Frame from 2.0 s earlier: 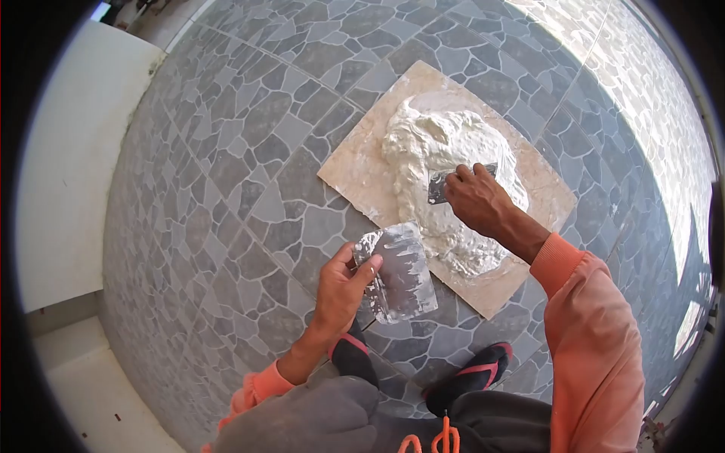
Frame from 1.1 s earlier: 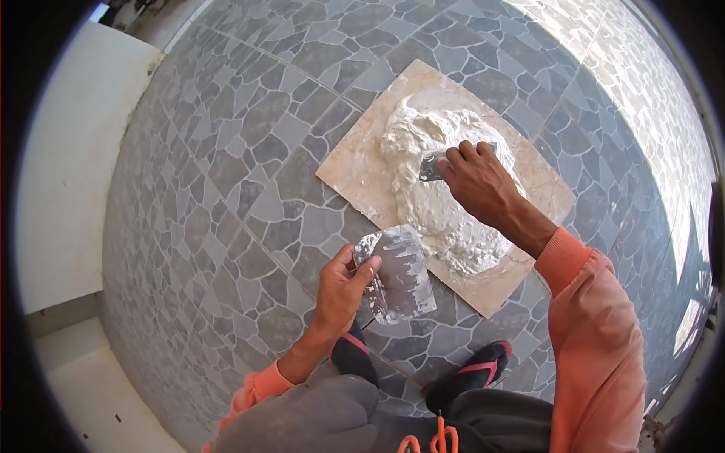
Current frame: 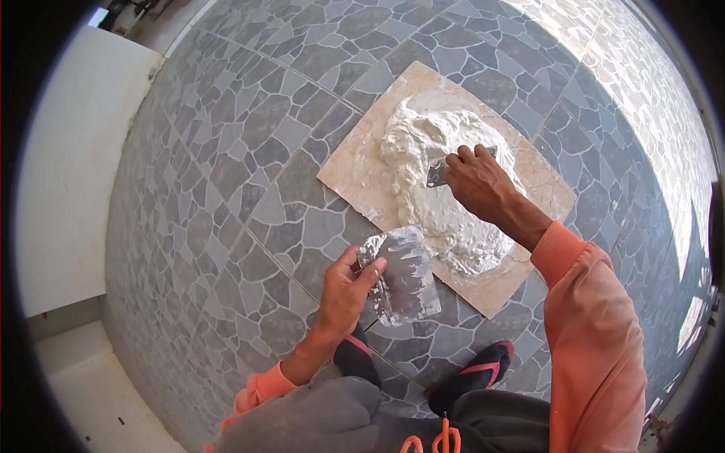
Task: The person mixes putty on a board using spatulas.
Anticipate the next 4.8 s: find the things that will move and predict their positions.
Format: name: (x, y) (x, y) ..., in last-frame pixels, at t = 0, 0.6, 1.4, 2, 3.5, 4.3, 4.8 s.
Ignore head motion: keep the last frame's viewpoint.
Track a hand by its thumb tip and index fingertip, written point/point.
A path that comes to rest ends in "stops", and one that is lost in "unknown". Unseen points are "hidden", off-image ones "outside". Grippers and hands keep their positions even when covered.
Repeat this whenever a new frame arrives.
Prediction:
small dark metal scraper: (459, 166) (462, 158) (462, 179) (461, 160) (453, 180) (463, 175) (448, 170)
right hand: (459, 184)/(464, 183) (465, 176)/(469, 176) (462, 192)/(466, 190) (461, 174)/(464, 173) (451, 198)/(457, 197) (459, 194)/(464, 194) (445, 189)/(450, 187)

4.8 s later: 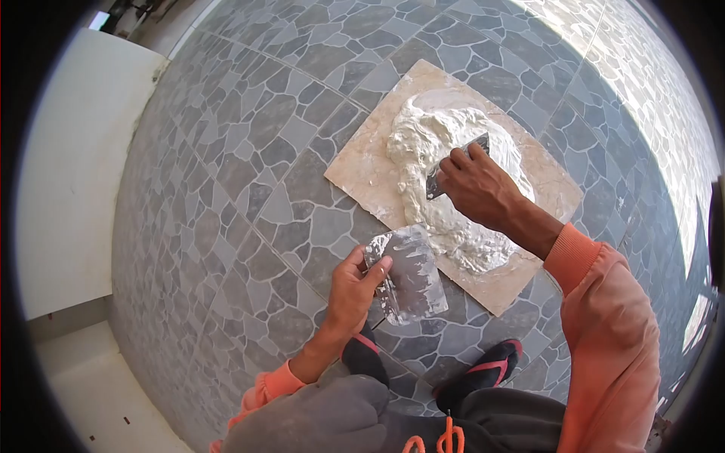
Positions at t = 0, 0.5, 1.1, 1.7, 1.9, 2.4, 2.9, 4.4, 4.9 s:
small dark metal scraper: (457, 166) (459, 184) (445, 166) (458, 172) (457, 172) (455, 172) (446, 169) (443, 177) (434, 175)
right hand: (454, 185)/(459, 184) (458, 202)/(464, 201) (446, 188)/(452, 187) (458, 183)/(465, 185) (455, 186)/(460, 186) (453, 188)/(456, 186) (445, 186)/(451, 183) (439, 195)/(441, 190) (438, 196)/(443, 196)

